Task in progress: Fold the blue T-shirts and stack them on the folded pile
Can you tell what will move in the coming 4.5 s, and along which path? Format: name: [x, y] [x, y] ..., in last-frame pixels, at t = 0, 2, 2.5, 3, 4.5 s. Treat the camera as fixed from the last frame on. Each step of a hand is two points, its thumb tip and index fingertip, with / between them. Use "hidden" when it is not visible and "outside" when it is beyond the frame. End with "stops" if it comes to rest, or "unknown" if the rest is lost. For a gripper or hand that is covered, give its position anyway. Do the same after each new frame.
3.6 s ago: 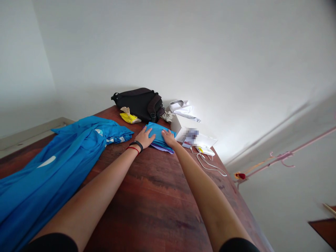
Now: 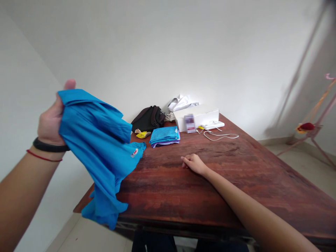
blue T-shirt with PEAK logo and round badge: [104, 150] [169, 169] [155, 180] [137, 202] [171, 205]
right hand: [181, 158]/[183, 168] [175, 162]/[175, 166] [151, 177]/[150, 174] [134, 227]/[135, 214] [195, 144]/[198, 144]

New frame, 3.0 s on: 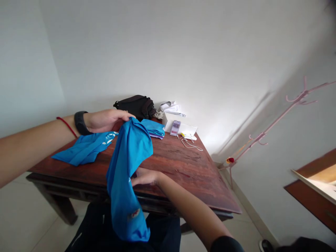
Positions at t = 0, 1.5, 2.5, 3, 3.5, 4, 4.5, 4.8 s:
blue T-shirt with PEAK logo and round badge: [125, 172] [155, 179] [149, 184] [145, 179] [141, 184] [148, 189] [159, 181] [159, 175]
left hand: [132, 119]/[136, 125] [136, 129]/[135, 133] [169, 158]/[168, 158] [164, 137]/[156, 137] [140, 144]/[141, 144] [136, 146]/[134, 146] [133, 139]/[131, 138] [150, 134]/[144, 135]
right hand: [125, 187]/[121, 181] [190, 142]/[189, 143] [169, 150]/[170, 145] [165, 185]/[165, 183] [190, 196]/[191, 192] [207, 178]/[204, 177] [230, 165]/[228, 160] [188, 143]/[187, 142]

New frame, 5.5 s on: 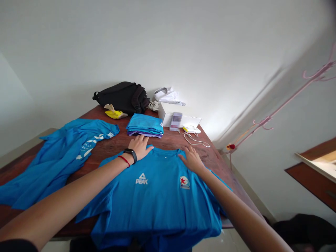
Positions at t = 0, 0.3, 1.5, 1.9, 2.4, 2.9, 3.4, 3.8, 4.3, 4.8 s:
blue T-shirt with PEAK logo and round badge: [159, 196] [157, 198] [152, 191] [152, 192] [149, 191] [153, 190] [153, 194] stops
left hand: [152, 147]/[148, 140] [153, 150]/[147, 143] [142, 138]/[140, 137] [144, 180]/[149, 164] [120, 174]/[120, 158] [145, 173]/[145, 154] [179, 165]/[176, 149] [177, 168]/[177, 150] stops
right hand: [179, 155]/[181, 147] [168, 162]/[174, 152] [163, 151]/[167, 143] [163, 151]/[167, 143] unknown

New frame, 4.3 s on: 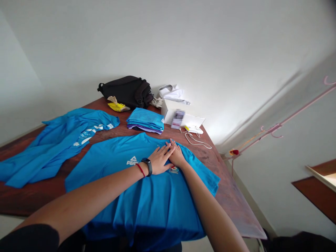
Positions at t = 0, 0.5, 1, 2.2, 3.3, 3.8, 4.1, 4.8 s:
left hand: [172, 165]/[175, 147] [173, 165]/[175, 148] [172, 166]/[175, 148] [164, 152]/[163, 143] [164, 152]/[163, 143] unknown

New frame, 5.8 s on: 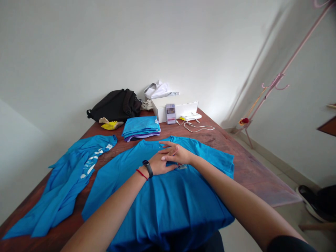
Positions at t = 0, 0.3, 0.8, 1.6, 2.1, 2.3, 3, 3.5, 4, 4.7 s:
left hand: [175, 167]/[179, 147] [175, 165]/[179, 148] [175, 164]/[179, 146] [175, 163]/[180, 143] [177, 165]/[180, 144] [174, 164]/[180, 145] [178, 166]/[179, 146] [180, 167]/[182, 157] [180, 168]/[182, 156] unknown
right hand: [162, 160]/[158, 153] [162, 159]/[158, 154] [162, 158]/[159, 154] [161, 153]/[170, 154] [161, 153]/[173, 155] [161, 153]/[169, 155] [168, 157]/[166, 148] [216, 154]/[217, 148] [218, 142]/[223, 143] unknown

